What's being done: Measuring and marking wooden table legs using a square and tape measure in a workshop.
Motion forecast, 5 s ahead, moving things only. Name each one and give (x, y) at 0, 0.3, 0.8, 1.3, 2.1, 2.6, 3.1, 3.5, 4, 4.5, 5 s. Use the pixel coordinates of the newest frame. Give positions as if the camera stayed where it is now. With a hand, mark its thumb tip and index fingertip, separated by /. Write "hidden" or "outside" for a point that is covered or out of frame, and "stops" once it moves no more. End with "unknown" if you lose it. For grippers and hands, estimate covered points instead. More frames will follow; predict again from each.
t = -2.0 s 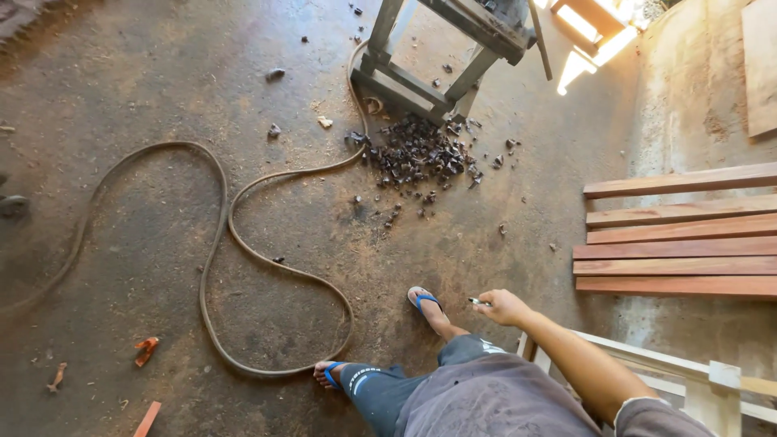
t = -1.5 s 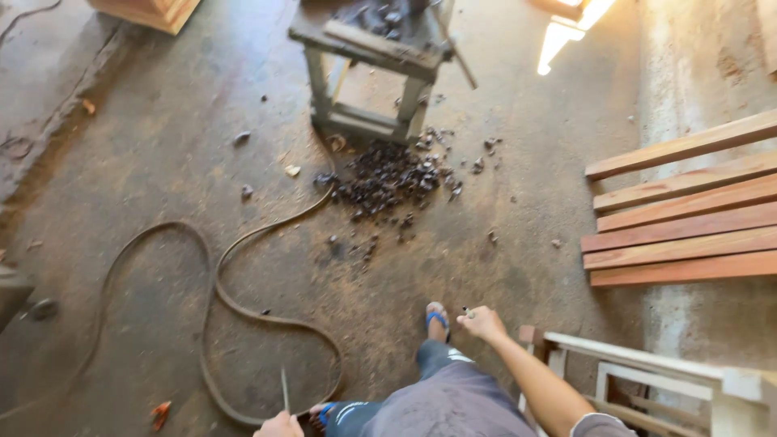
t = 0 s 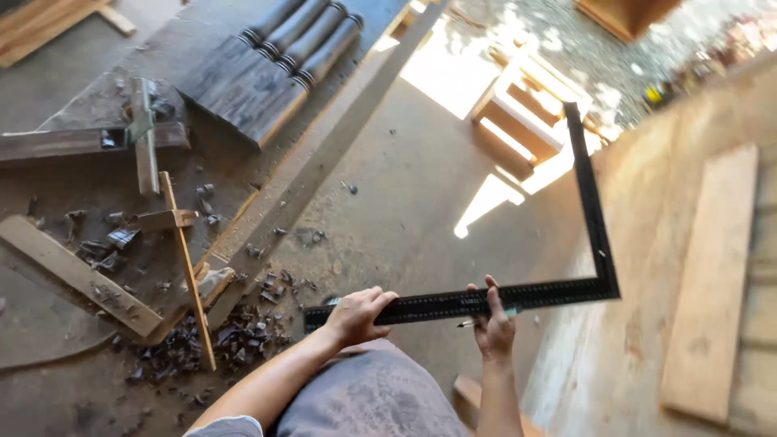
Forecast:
large black framing square: (510, 297) (467, 198) (440, 110) (397, 96) (390, 107) (389, 105) (382, 115) (374, 123) stops
pencil: (471, 323) (513, 222) (478, 113) (436, 100) (434, 100) (428, 101) (424, 112) (421, 110) (414, 97) stops
left hand: (389, 326)/(394, 294) (395, 255)/(384, 227) (389, 164)/(373, 140) (352, 158)/(310, 133) (352, 160)/(315, 129) (355, 157)/(312, 128) (357, 162)/(309, 131) (347, 166)/(309, 130) (349, 171)/(308, 139) stops
right hand: (501, 289)/(499, 278) (529, 181)/(516, 182) (487, 74)/(481, 81) (429, 65)/(430, 75) (421, 75)/(424, 80) (416, 77)/(418, 82) (411, 87)/(412, 91) (406, 88)/(413, 92) (401, 85)/(403, 89) stops

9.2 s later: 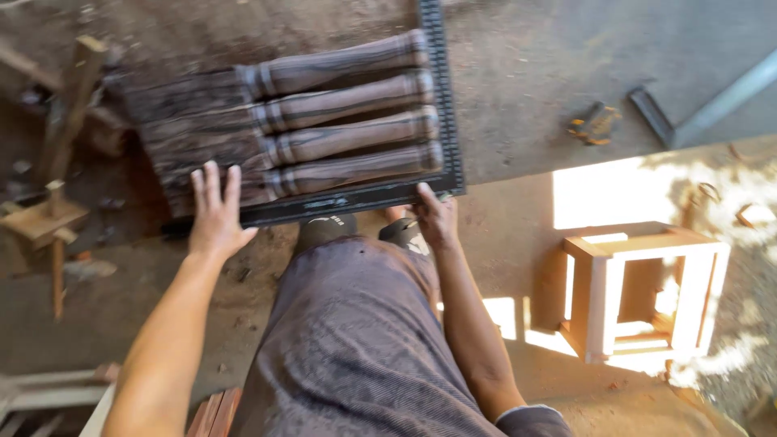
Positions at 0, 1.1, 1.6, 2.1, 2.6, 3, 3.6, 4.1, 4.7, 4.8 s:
large black framing square: (346, 200) (338, 202) (338, 202) (335, 200) (335, 201) (339, 202) (341, 202) (342, 202) (365, 194) (368, 193)
pencil: hidden (413, 221) (414, 220) (418, 217) (420, 217) (422, 218) (421, 219) (420, 219) (430, 216) (432, 217)
left hand: (257, 230)/(232, 168) (255, 232)/(231, 168) (256, 231)/(232, 168) (258, 230)/(233, 166) (262, 232)/(232, 168) (263, 232)/(234, 169) (263, 231)/(235, 169) (262, 230)/(235, 166) (280, 224)/(245, 162) (275, 205)/(232, 156)
right hand: (423, 185)/(420, 188) (421, 185)/(417, 190) (422, 184)/(418, 187) (424, 182)/(420, 181) (425, 183)/(421, 180) (426, 184)/(422, 180) (426, 183)/(422, 184) (427, 185)/(425, 190) (440, 178)/(438, 184) (443, 179)/(440, 185)

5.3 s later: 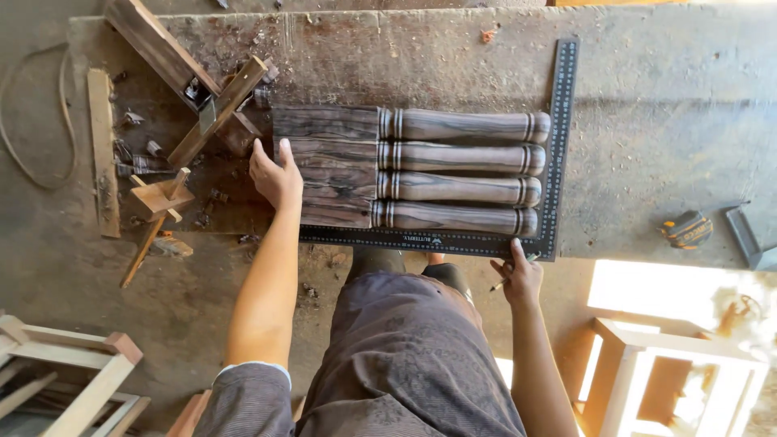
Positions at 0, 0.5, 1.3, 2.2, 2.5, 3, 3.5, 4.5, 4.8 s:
pencil: (501, 283) (579, 251) (558, 187) (557, 189) (556, 189) (555, 190) (552, 188) (565, 156) (565, 157)
left hand: (286, 143)/(256, 140) (291, 139)/(270, 139) (283, 166)/(275, 159) (286, 172)/(279, 169) (284, 172)/(279, 168) (285, 171)/(280, 168) (285, 171)/(279, 164) (285, 144)/(280, 141) (283, 143)/(280, 139)
right hand: (517, 242)/(513, 254) (547, 238)/(544, 249) (536, 175)/(539, 175) (529, 182)/(536, 169) (529, 181)/(537, 169) (528, 182)/(537, 169) (529, 177)/(541, 168) (539, 153)/(547, 144) (540, 153)/(548, 142)

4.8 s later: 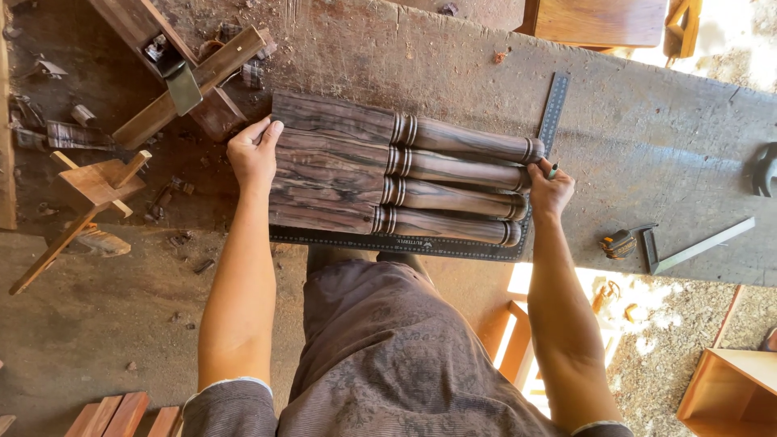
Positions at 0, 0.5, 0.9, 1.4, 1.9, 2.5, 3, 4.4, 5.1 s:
large black framing square: (429, 245) (429, 245) (431, 245) (429, 247) (423, 257) (435, 266) (425, 264) (404, 244) (403, 242)
pencil: (554, 171) (565, 222) (541, 251) (547, 258) (498, 295) (506, 302) (501, 302) (486, 281) (491, 280)
left hand: (279, 123)/(271, 115) (363, 129)/(349, 91) (375, 248)/(362, 256) (341, 230)/(331, 230) (335, 263)/(333, 264) (340, 287)/(346, 256) (322, 280)/(322, 250) (311, 255)/(328, 214) (315, 255)/(331, 211)
right hand: (532, 164)/(540, 155) (546, 211)/(552, 217) (516, 241)/(546, 250) (516, 249)/(548, 255) (518, 261)/(513, 265) (528, 266)/(527, 274) (525, 270)/(523, 273) (505, 252)/(500, 247) (506, 252)/(499, 245)

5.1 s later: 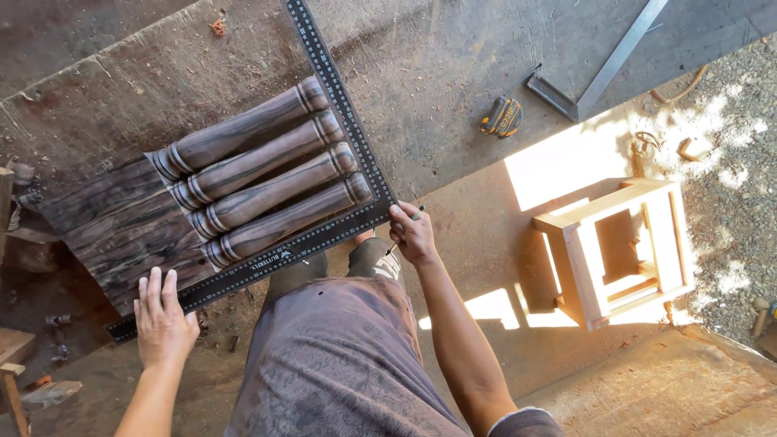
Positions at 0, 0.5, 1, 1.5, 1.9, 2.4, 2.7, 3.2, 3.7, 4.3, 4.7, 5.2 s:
large black framing square: (287, 254) (286, 254) (285, 254) (286, 252) (285, 255) (287, 252) (287, 254) (295, 249) (368, 223) (370, 212) (357, 205) (338, 223)
pencil: (396, 244) (395, 243) (393, 241) (391, 244) (391, 243) (397, 239) (397, 239) (403, 238) (456, 208) (520, 191) hidden hidden
small try square with silver blade: (612, 67) (612, 67) (612, 67) (612, 67) (612, 67) (612, 67) (612, 67) (612, 67) (612, 67) (612, 67) (597, 75) (606, 76)
left hand: (195, 313)/(170, 271) (194, 314)/(168, 271) (193, 313)/(168, 272) (190, 313)/(167, 273) (192, 315)/(167, 275) (197, 314)/(170, 273) (196, 313)/(168, 273) (199, 312)/(182, 275) (276, 301)/(262, 273) (307, 271)/(296, 257) (277, 266)/(275, 252) (250, 280)/(240, 267)
right hand: (394, 207)/(387, 203) (393, 207)/(385, 201) (394, 206)/(389, 202) (396, 208)/(390, 203) (392, 207)/(386, 201) (395, 205)/(387, 200) (392, 207)/(385, 203) (399, 207)/(392, 203) (472, 160)/(468, 165) (495, 190)/(506, 181) (539, 142)/(567, 110) (542, 131)/(565, 118)

